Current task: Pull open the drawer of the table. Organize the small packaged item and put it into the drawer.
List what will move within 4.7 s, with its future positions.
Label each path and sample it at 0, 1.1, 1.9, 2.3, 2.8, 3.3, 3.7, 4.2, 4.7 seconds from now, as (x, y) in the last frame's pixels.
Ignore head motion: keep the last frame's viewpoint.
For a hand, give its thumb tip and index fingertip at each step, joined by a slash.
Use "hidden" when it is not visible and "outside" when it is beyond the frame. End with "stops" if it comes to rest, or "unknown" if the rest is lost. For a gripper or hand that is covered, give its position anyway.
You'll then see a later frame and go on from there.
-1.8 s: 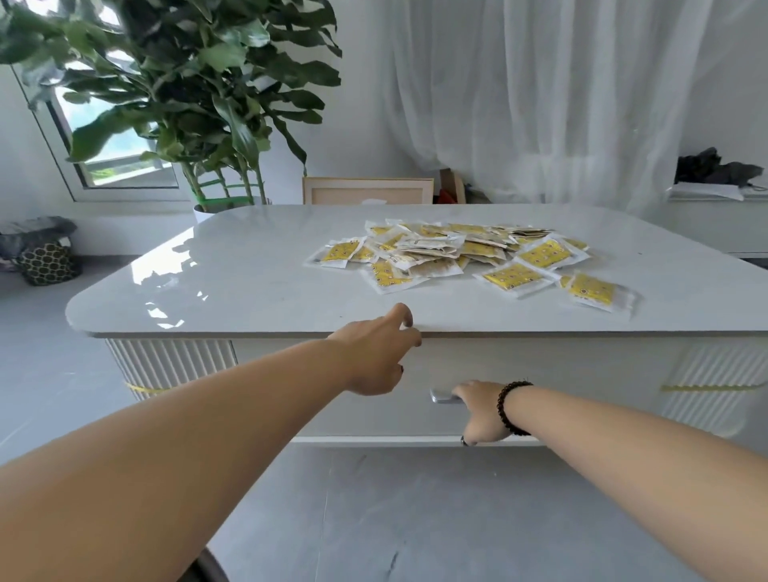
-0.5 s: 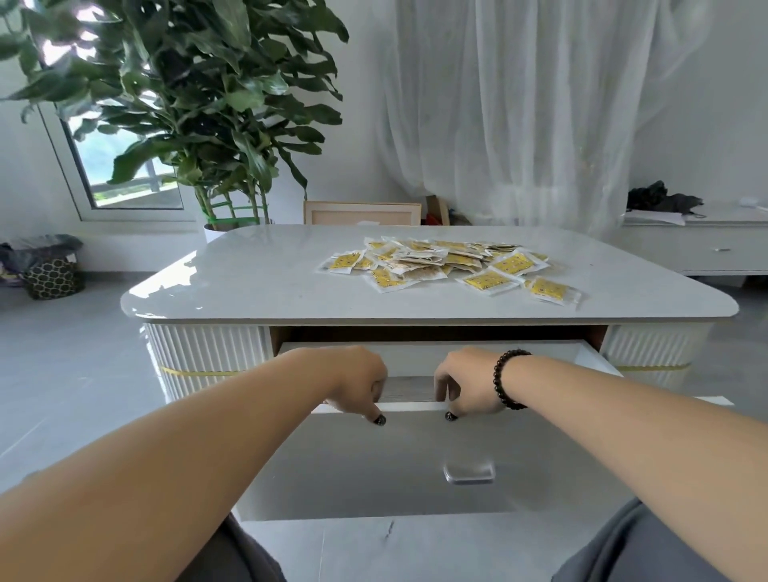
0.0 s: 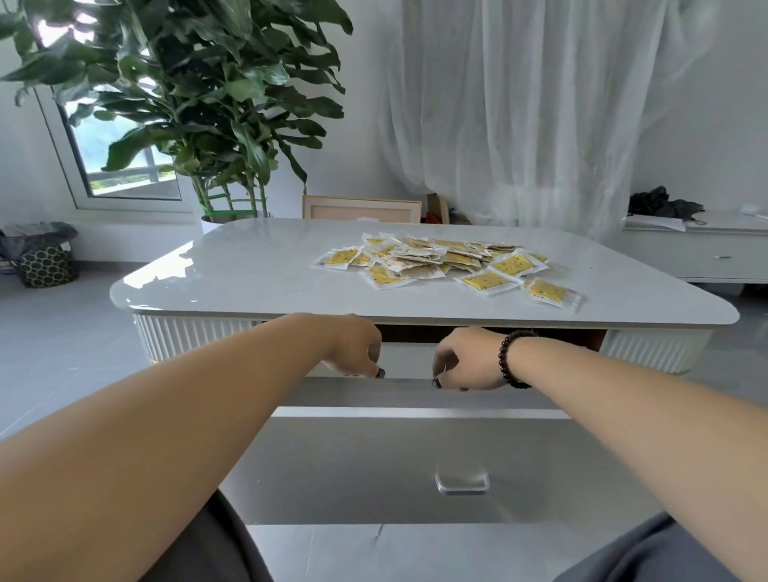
bunch of yellow packets: (389, 275) (396, 266) (391, 253) (407, 251) (428, 248) (431, 249) (434, 246) (437, 248) (430, 249)
left hand: (385, 370)/(368, 367) (391, 273)/(392, 255) (390, 250)/(377, 231) (389, 267)/(387, 250) (383, 269)/(375, 265) (375, 270)/(364, 261) (370, 267)/(375, 269) (371, 236)/(376, 250) (355, 251)/(342, 222)
right hand: (432, 379)/(437, 380) (415, 269)/(412, 263) (404, 257)/(413, 261) (403, 265)/(417, 266) (427, 255)/(437, 262) stops

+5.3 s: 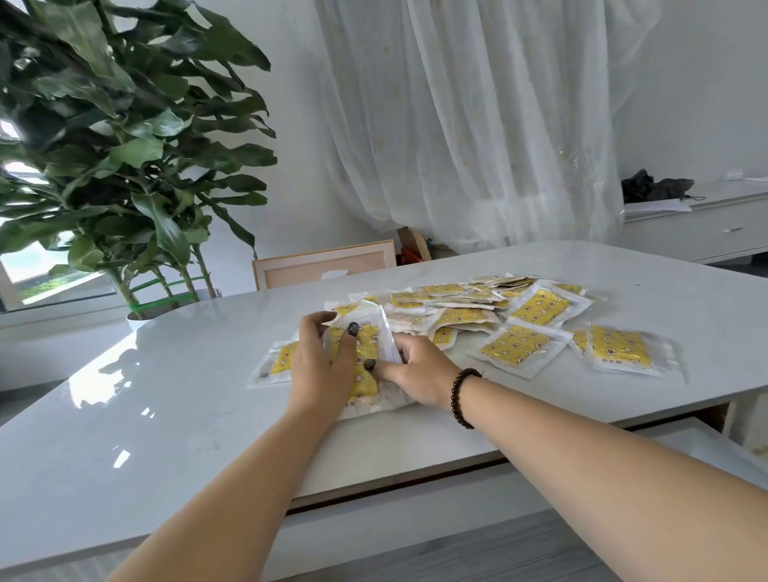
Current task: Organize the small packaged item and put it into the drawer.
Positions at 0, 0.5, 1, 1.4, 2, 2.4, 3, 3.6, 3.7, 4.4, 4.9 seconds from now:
bunch of yellow packets: (362, 358) (368, 354) (406, 325) (403, 325) (354, 343) (345, 343) (355, 346) (369, 349) (370, 351) (369, 357) (367, 364)
yellow packet in clear wrapper: (518, 346) (518, 346) (518, 346) (518, 346) (518, 346) (518, 346) (470, 359) (434, 337) (416, 337) (412, 332) (405, 355)
left hand: (346, 332)/(332, 313) (318, 320)/(328, 343) (314, 357)/(281, 358) (341, 387)/(307, 378) (356, 341)/(364, 331) (346, 339)/(352, 334) (352, 340)/(356, 338) (351, 345)/(364, 349) (358, 342)/(370, 351) (345, 336)/(366, 347) (358, 333)/(377, 351)
right hand: (363, 359)/(380, 372) (367, 360)/(391, 360) (406, 324)/(422, 321) (399, 323)/(419, 319) (376, 347)/(374, 342) (445, 324)/(457, 299) (432, 366)/(491, 325) (428, 349)/(420, 329) (404, 351)/(413, 330) (421, 331)/(424, 301) (422, 348)/(412, 314)

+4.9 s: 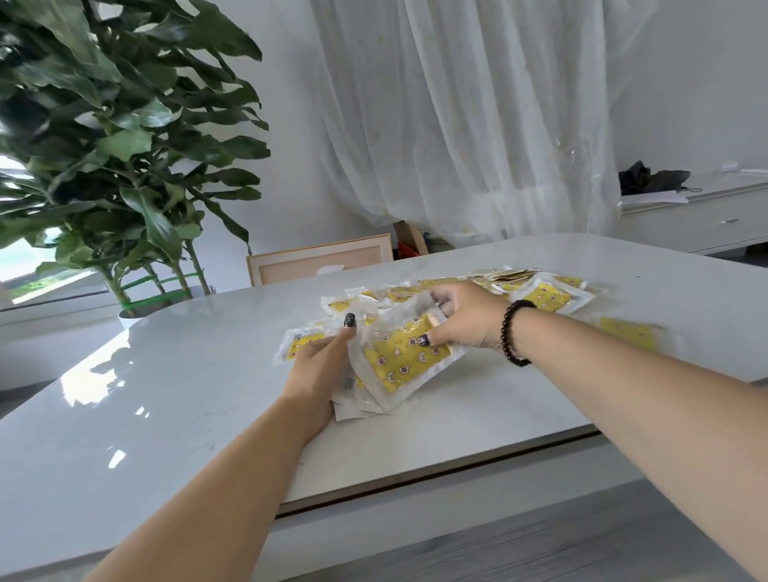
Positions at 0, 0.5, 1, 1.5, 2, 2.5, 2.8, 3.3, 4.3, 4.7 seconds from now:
bunch of yellow packets: (366, 360) (369, 349) (325, 335) (360, 336) (354, 333) (361, 334) (353, 338) (243, 411) outside outside
yellow packet in clear wrapper: (406, 350) (390, 342) (410, 327) (433, 325) (422, 334) (422, 346) (428, 335) (436, 418) outside outside
left hand: (356, 328)/(376, 347) (365, 341)/(368, 343) (339, 328)/(340, 314) (372, 346)/(315, 280) (363, 346)/(304, 283) (372, 351)/(323, 283) (358, 360)/(320, 304) (236, 429)/(222, 383) (181, 565)/(221, 581) (147, 558)/(135, 547)
right hand: (422, 343)/(411, 308) (385, 349)/(398, 331) (402, 329)/(407, 313) (425, 326)/(441, 289) (407, 334)/(415, 303) (404, 352)/(406, 328) (406, 325)/(420, 301) (400, 393)/(415, 349) (255, 555)/(274, 529) outside

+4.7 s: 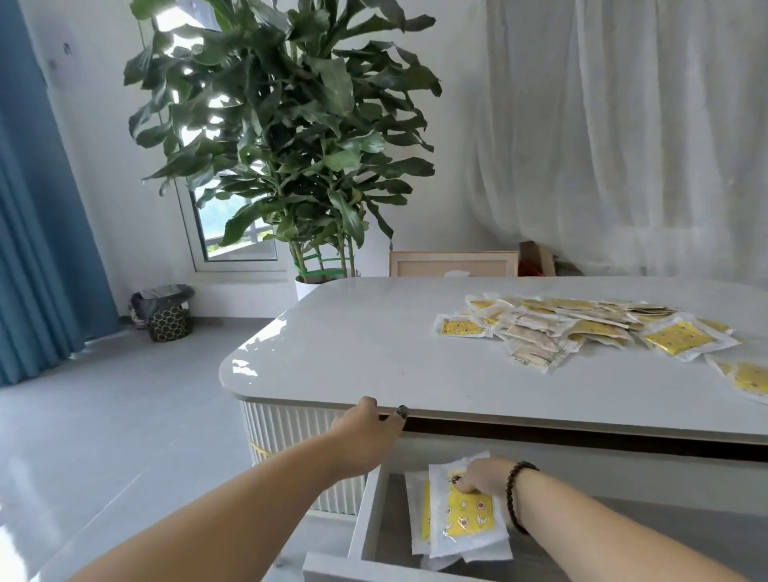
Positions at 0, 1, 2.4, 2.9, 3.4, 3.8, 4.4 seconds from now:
bunch of yellow packets: (458, 510) (412, 524) (400, 530) (399, 526) (417, 509) stops
yellow packet in clear wrapper: (468, 506) (494, 517) hidden (465, 521) (474, 516) (474, 516) hidden
left hand: (400, 408)/(377, 408) (404, 538)/(417, 506) (439, 564)/(447, 500) (433, 563)/(442, 492) (479, 440)/(473, 424) (540, 389)/(521, 371) (555, 353)/(527, 327)
right hand: (455, 469)/(464, 494) (476, 482)/(491, 492) unknown

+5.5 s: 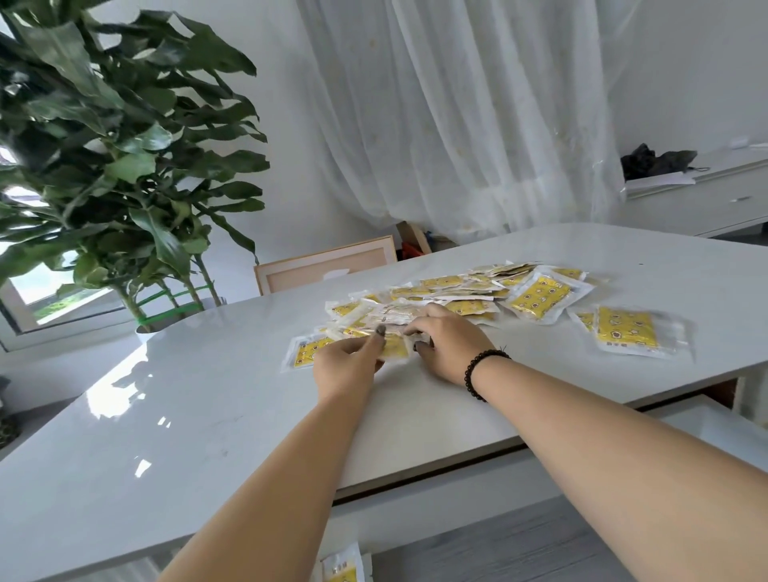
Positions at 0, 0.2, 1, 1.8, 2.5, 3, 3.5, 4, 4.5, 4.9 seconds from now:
stack of yellow packets: (391, 346) (396, 354) (357, 337) (348, 348) (386, 349) (346, 340) (343, 340) (348, 341) stops
left hand: (381, 329)/(381, 341) (395, 351)/(361, 326) (369, 350)/(307, 316) (334, 361)/(332, 323) (380, 348)/(356, 319) (335, 331)/(286, 322) (365, 337)/(306, 321) (362, 338)/(287, 315) (350, 341)/(333, 311) (347, 341)/(355, 321)
right hand: (416, 341)/(401, 330) (439, 336)/(416, 315) (393, 351)/(395, 318) (415, 324)/(417, 317) (403, 321)/(407, 321) (406, 333)/(417, 307) (430, 327)/(417, 306) (407, 340)/(432, 316) (427, 308)/(446, 303) (430, 292)/(428, 302)

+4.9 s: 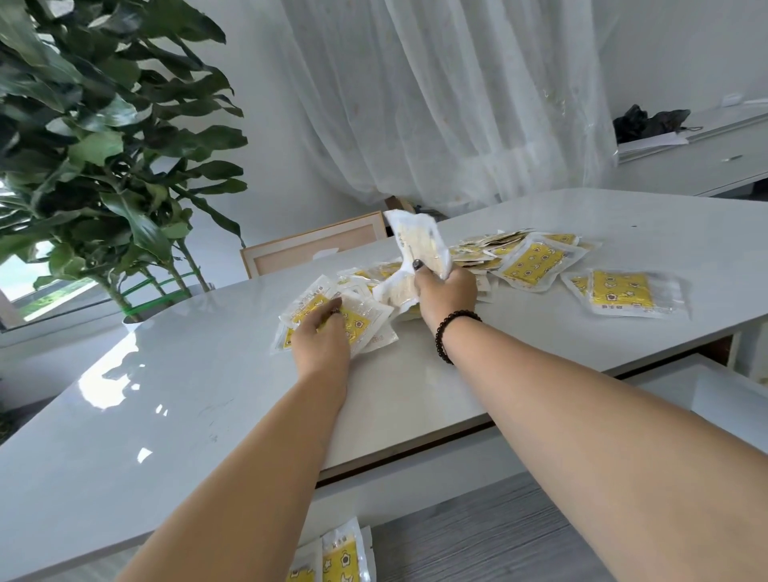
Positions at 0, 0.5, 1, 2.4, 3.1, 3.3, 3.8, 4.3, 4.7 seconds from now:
stack of yellow packets: (338, 319) (351, 309) (351, 315) (352, 317) (340, 321) (340, 322) (373, 320) (366, 319) (353, 294)
left hand: (336, 318)/(343, 298) (325, 309)/(334, 317) (323, 310)/(333, 318) (320, 313)/(328, 318) (308, 321)/(317, 329) (308, 322)/(318, 327) (335, 294)/(352, 324) (346, 299)/(360, 312) (359, 304)/(373, 293)
right hand: (420, 263)/(418, 274) (406, 294)/(394, 288) (385, 293)/(383, 298) (402, 287)/(393, 290) (402, 281)/(419, 279) (404, 278)/(420, 263) (378, 291)/(384, 274) (374, 299)/(378, 288) (421, 295)/(424, 280)

